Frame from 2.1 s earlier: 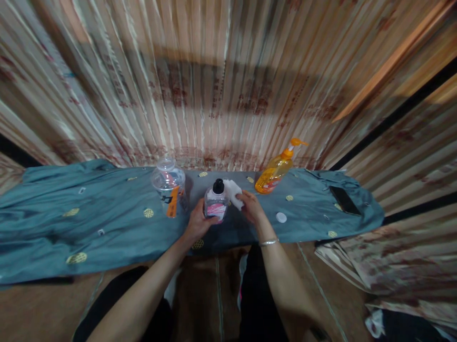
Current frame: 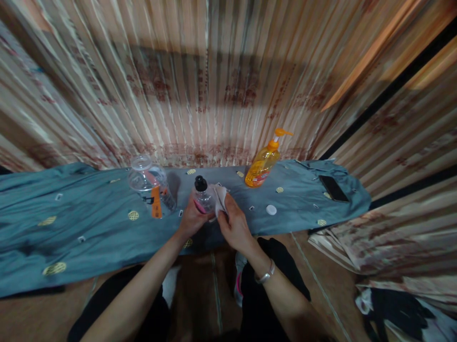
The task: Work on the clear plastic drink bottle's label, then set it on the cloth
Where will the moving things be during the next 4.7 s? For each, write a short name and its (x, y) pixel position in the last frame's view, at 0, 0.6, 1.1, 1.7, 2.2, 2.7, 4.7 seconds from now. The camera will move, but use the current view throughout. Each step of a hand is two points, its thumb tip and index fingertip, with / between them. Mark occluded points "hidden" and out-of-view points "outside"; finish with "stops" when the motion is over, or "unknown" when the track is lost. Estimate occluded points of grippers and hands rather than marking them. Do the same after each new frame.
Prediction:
small clear bottle with black cap and pink label: hidden (208, 199) (210, 198) (208, 196) (190, 188) (204, 187) (265, 184)
white wipe: (220, 198) (214, 194) (221, 202) (220, 199) (209, 217) (208, 217) (208, 214)
right hand: (220, 213)/(216, 192) (222, 215)/(216, 191) (221, 215)/(219, 195) (222, 209)/(215, 192) (214, 219)/(206, 215) (210, 214)/(217, 189) (266, 200)/(269, 193)

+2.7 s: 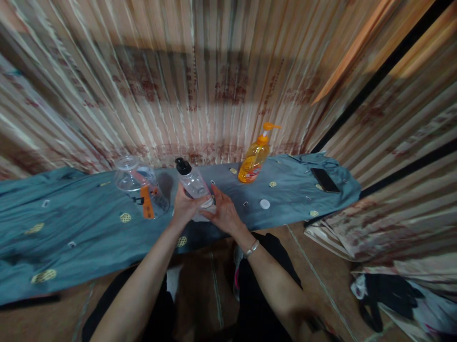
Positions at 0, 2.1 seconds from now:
small clear bottle with black cap and pink label: (196, 185) (258, 180)
left hand: (195, 185)/(191, 181) (236, 201)/(231, 189)
right hand: (203, 212)/(209, 186) (260, 196)/(262, 188)

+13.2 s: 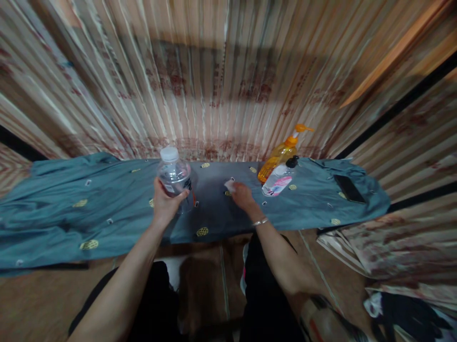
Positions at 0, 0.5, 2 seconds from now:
white wipe: (230, 185) (254, 202) (239, 211)
left hand: (186, 187)/(169, 176) (177, 187)/(173, 181) (254, 268)/(257, 243)
right hand: (233, 195)/(228, 188) (260, 207)/(255, 202) (241, 243)/(221, 245)

